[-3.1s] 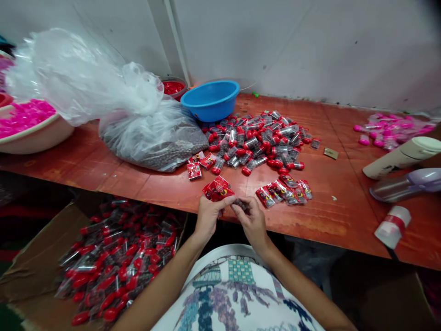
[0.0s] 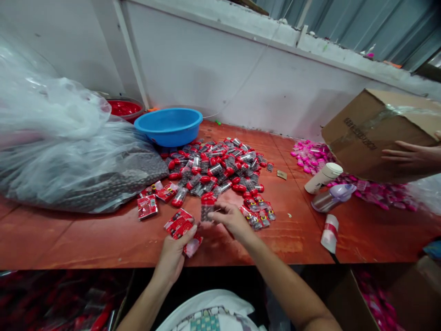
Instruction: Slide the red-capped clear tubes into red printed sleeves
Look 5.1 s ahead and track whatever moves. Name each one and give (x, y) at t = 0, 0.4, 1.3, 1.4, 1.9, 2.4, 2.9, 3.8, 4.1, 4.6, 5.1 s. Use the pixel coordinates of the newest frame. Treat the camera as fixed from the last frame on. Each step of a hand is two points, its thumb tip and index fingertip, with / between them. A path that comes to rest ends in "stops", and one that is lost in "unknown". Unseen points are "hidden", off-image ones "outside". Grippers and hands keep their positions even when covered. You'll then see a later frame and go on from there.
stack of red printed sleeves: (184, 231) (173, 241) (176, 249) (171, 247) (182, 246) (182, 246) (182, 248) (185, 234) (180, 231) (180, 232) (177, 229)
red-capped clear tube: (207, 207) (187, 227) (196, 236) (192, 232) (202, 237) (201, 238) (215, 219) (214, 224) (214, 233) (209, 236) (206, 238)
left hand: (198, 226)/(194, 219) (189, 240)/(185, 230) (194, 246)/(190, 236) (194, 242)/(190, 231) (201, 247)/(199, 230) (199, 250)/(197, 231) (193, 242)/(193, 228) (200, 229)/(193, 218) (189, 223)/(185, 222) (191, 225)/(187, 223) (197, 233)/(189, 228)
right hand: (210, 213)/(206, 208) (205, 218)/(199, 214) (202, 226)/(199, 228) (198, 240)/(196, 225) (197, 265)/(209, 206) (202, 256)/(204, 224) (216, 227)/(218, 217) (207, 230)/(212, 218) (215, 237)/(212, 229) (206, 242)/(209, 227) (204, 244)/(205, 232)

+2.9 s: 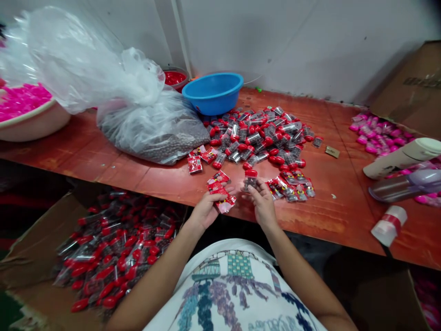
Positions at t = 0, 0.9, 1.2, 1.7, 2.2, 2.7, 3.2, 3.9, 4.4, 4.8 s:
stack of red printed sleeves: (221, 196) (224, 186) (220, 183) (220, 184) (219, 180) (222, 182) (220, 181) (231, 188) (231, 184) (220, 181)
red-capped clear tube: (250, 179) (251, 182) (249, 190) (244, 191) (242, 191) (246, 194) (241, 191) (247, 190) (264, 171) (264, 171)
left hand: (231, 193)/(230, 183) (237, 185)/(230, 175) (227, 179)/(224, 177) (229, 180)/(226, 178) (234, 186)/(228, 181) (236, 189)/(230, 181) (236, 187)/(231, 183) (243, 193)/(241, 190) (244, 185)/(236, 173) (231, 179)/(226, 176)
right hand: (251, 186)/(252, 179) (242, 187)/(248, 178) (250, 193)/(247, 187) (241, 196)/(244, 186) (240, 196)/(241, 188) (241, 195)/(245, 191) (238, 197)/(239, 187) (243, 195)/(242, 187) (247, 191)/(246, 178) (249, 171)/(243, 167)

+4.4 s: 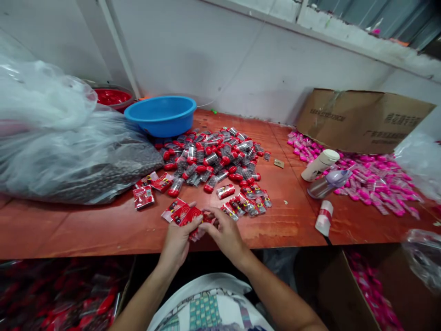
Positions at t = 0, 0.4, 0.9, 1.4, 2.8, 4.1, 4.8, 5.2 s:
stack of red printed sleeves: (189, 218) (174, 217) (169, 220) (168, 222) (163, 220) (166, 218) (168, 216) (177, 216)
red-capped clear tube: hidden hidden (204, 196) hidden (194, 216) (194, 224) (196, 224) (200, 222)
left hand: (203, 217)/(194, 203) (187, 212)/(183, 209) (174, 209)/(171, 212) (173, 212)/(171, 212) (175, 209)/(171, 209) (185, 223)/(173, 205) (189, 220)/(183, 219) (195, 224)/(190, 216)
right hand: (207, 222)/(204, 208) (209, 198)/(203, 194) (206, 199)/(201, 197) (201, 203)/(197, 198) (190, 220)/(192, 203) (197, 232)/(194, 220) (200, 232)/(198, 219) (203, 228)/(204, 214)

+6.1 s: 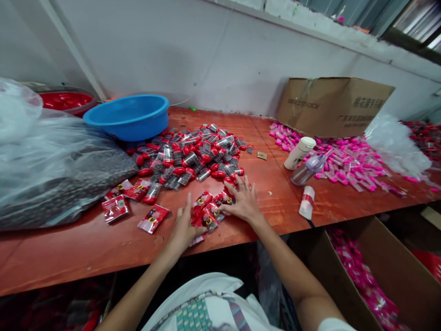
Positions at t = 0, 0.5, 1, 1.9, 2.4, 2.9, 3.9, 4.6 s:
stack of red printed sleeves: (197, 222) (237, 225) (279, 250) (208, 221) (177, 223) (179, 223) (172, 230) (168, 232)
bunch of tubes in red printed sleeves: (216, 206) (251, 213) (286, 254) hidden hidden hidden hidden hidden
red-capped clear tube: hidden hidden hidden hidden hidden (224, 202) (203, 224) (190, 230)
left hand: (206, 227)/(193, 198) (244, 237)/(243, 209) (270, 270)/(285, 254) (215, 222)/(209, 211) (187, 218)/(180, 214) (185, 218)/(178, 213) (178, 220)/(172, 219) (174, 219)/(167, 219)
right hand: (221, 210)/(226, 185) (250, 225)/(252, 204) (280, 264)/(286, 249) (219, 229)/(218, 219) (231, 180)/(227, 176) (231, 199)/(220, 193) (208, 226)/(206, 217) (194, 237)/(193, 223)

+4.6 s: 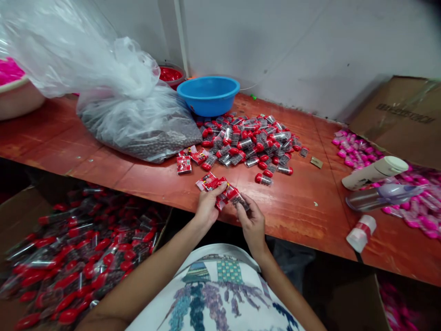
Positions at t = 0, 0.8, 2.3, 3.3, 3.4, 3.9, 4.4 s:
stack of red printed sleeves: (220, 193) (219, 184) (227, 187) stops
left hand: (228, 185)/(221, 183) (232, 190)/(223, 187) (240, 198)/(233, 194) (238, 197)/(232, 191) (238, 197)/(232, 192) (242, 199)/(234, 180) (241, 194)/(234, 191)

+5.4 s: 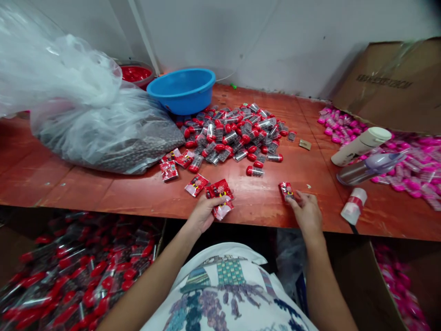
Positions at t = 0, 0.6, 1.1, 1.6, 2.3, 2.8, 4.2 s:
stack of red printed sleeves: (220, 197) (221, 193) (212, 192) (209, 194) (206, 188) (209, 190) (213, 189)
red-capped clear tube: (255, 171) (255, 171) (247, 172) (234, 193) (228, 201) (229, 202) (233, 203)
left hand: (229, 199)/(225, 190) (234, 192)/(226, 182) (222, 187)/(218, 180) (213, 187)/(211, 184) (220, 190)/(211, 187) (223, 194)/(214, 186) (228, 201)/(222, 193)
right hand: (288, 196)/(293, 191) (237, 189)/(227, 173) (253, 176)/(250, 169) (241, 198)/(236, 189) (235, 203)/(228, 194) (236, 205)/(229, 194) (233, 209)/(231, 198)

